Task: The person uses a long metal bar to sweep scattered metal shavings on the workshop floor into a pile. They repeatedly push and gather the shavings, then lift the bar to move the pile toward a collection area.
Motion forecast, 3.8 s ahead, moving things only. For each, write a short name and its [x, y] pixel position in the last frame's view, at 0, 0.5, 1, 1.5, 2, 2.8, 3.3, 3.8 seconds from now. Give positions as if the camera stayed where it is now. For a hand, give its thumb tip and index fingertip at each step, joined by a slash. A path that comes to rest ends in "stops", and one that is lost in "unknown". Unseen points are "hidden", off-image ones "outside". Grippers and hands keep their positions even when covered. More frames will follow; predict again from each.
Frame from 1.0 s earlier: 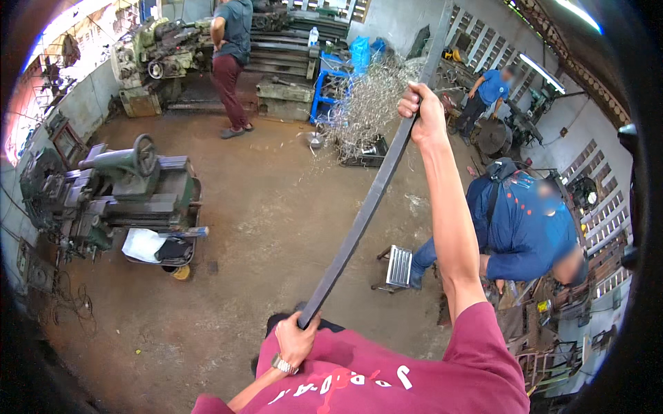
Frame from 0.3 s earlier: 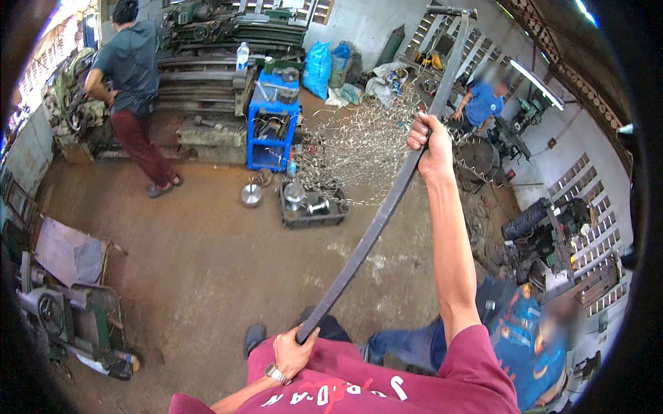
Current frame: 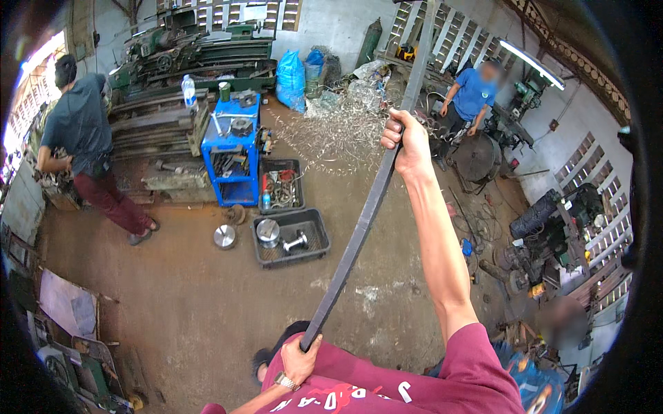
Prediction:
long metal bar with T-shaped end: [384, 174] [409, 94] [401, 65] [375, 44] [359, 29] [338, 56] [344, 34] [347, 22]
tangled bunch of metal shavings: [347, 129] [404, 68] [392, 60] [368, 40] [353, 23] [337, 36] [341, 28] [341, 28]
left hand: [320, 337]/[311, 346] [391, 197]/[385, 208] [391, 128]/[386, 136] [368, 84]/[364, 90] [357, 58]/[354, 63] [329, 71]/[327, 74] [334, 64]/[332, 66] [341, 51]/[340, 53]
right hand: [394, 112]/[399, 120] [409, 66]/[413, 70] [400, 49]/[402, 51] [375, 33]/[377, 35] [358, 18]/[359, 19] [337, 54]/[339, 54] [341, 29]/[342, 29] [349, 10]/[349, 12]

